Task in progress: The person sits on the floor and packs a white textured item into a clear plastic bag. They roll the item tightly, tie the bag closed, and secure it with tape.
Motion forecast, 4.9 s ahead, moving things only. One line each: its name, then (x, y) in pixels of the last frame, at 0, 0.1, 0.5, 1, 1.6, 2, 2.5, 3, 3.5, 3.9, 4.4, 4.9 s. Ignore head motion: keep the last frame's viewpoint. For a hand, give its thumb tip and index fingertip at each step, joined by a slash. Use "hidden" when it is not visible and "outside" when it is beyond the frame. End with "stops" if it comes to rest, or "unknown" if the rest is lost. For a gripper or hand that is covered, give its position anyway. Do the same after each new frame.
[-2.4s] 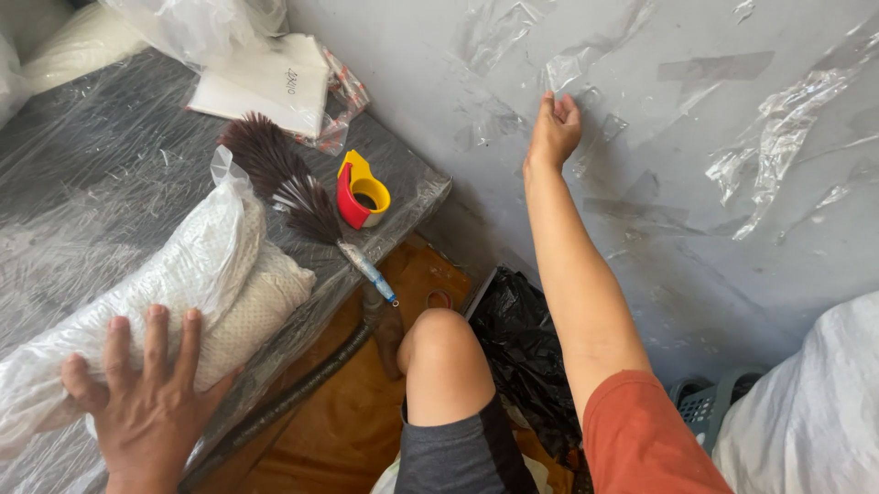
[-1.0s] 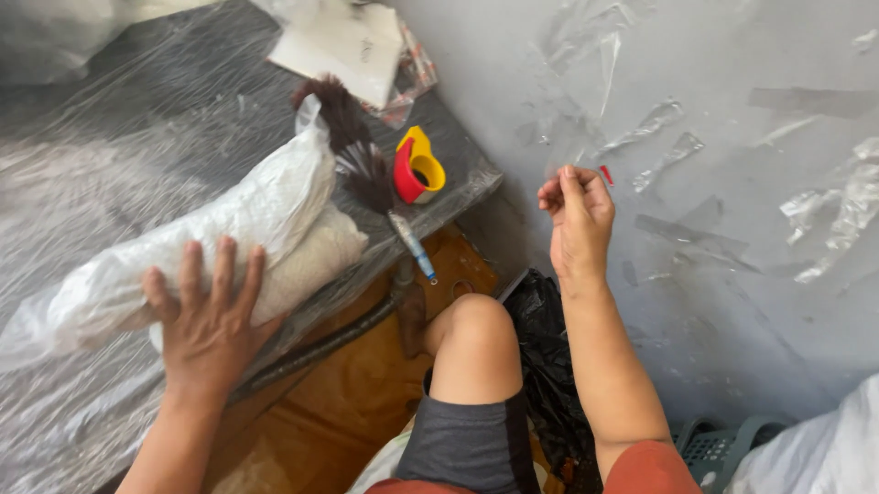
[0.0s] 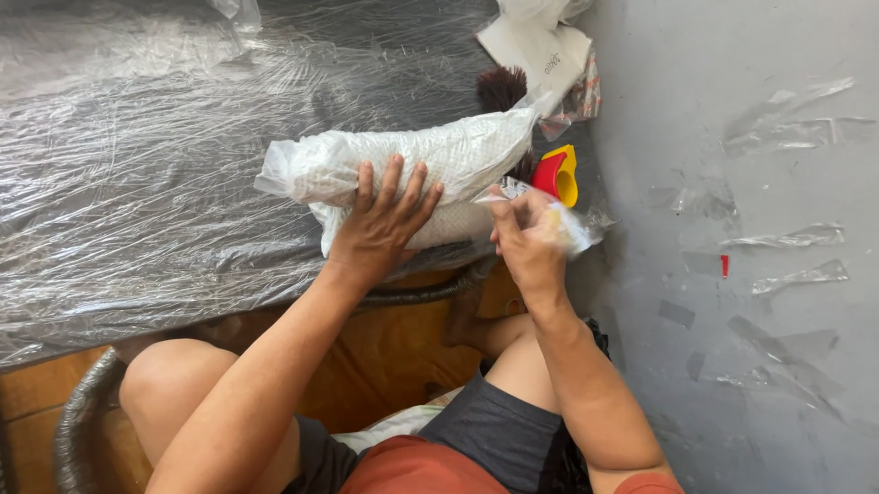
strip of clear tape: (549, 220) (508, 221) (466, 163) (461, 194) (463, 203) (464, 201) (467, 189) (458, 185) (470, 120) (454, 158) (439, 181) (442, 186)
right hand: (492, 191)/(500, 225) (480, 180)/(490, 222) (468, 164)/(496, 214) (463, 192)/(490, 234) (465, 208)/(486, 248) (467, 204)/(487, 245) (471, 189)/(499, 229) (485, 177)/(505, 215) (493, 104)/(525, 155) (458, 160)/(468, 197) (446, 187)/(467, 217) (455, 195)/(469, 224)

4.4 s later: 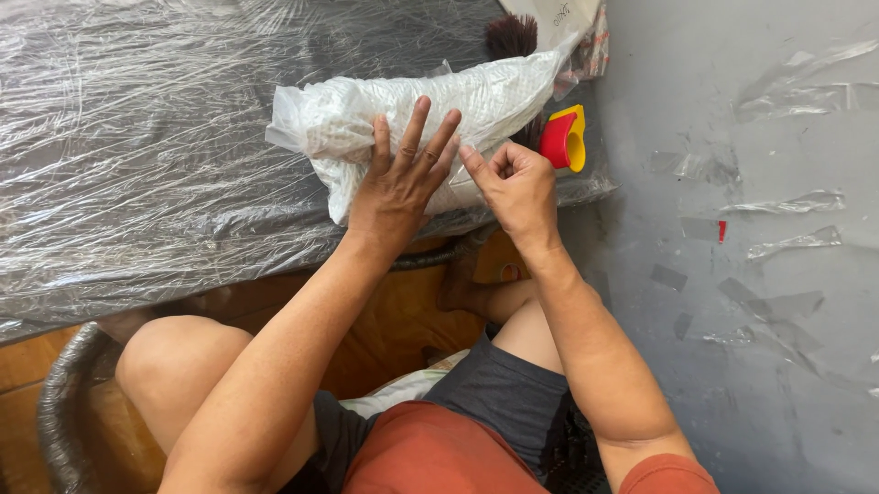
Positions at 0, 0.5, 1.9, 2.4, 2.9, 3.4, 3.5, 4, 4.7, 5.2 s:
strip of clear tape: (460, 140) (461, 146) (467, 139) (460, 138) (451, 142) (443, 145) (443, 146) (439, 148) (438, 145) (434, 143)
left hand: (425, 212)/(455, 140) (424, 214)/(451, 139) (416, 222)/(431, 141) (416, 222)/(429, 142) (418, 220)/(450, 125) (415, 221)/(443, 139) (413, 220)/(438, 148) (413, 220)/(430, 160) (455, 219)/(426, 157) (434, 207)/(428, 144)
right hand: (468, 147)/(488, 180) (475, 155)/(489, 187) (488, 175)/(502, 190) (476, 187)/(488, 201) (454, 200)/(457, 213) (452, 204)/(457, 213) (448, 205)/(455, 213) (441, 212)/(449, 218) (439, 211)/(452, 215) (460, 231)/(473, 250)

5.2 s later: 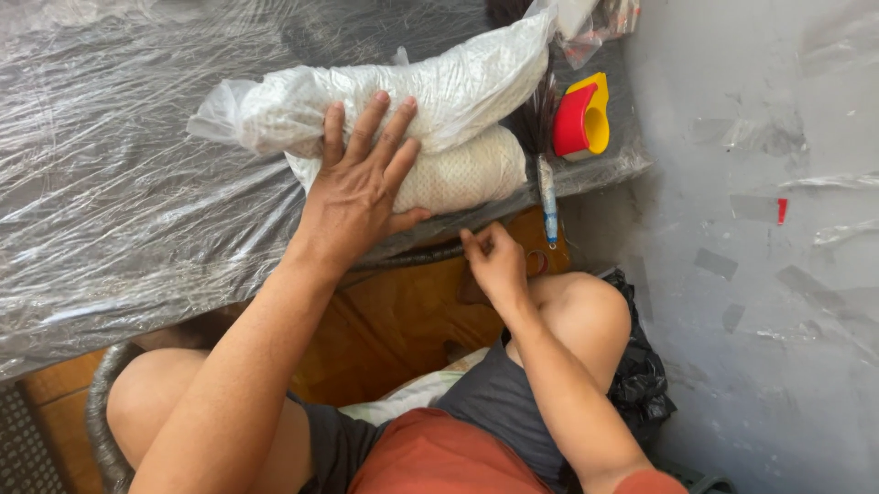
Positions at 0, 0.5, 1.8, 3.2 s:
strip of clear tape: (429, 137) (428, 137) (431, 108) (420, 113)
left hand: (427, 212)/(413, 145) (426, 215)/(425, 129) (427, 214)/(438, 135) (425, 213)/(419, 127)
right hand: (464, 232)/(479, 252) (471, 167)/(501, 160) (411, 67)/(428, 60) (389, 51)/(407, 14)

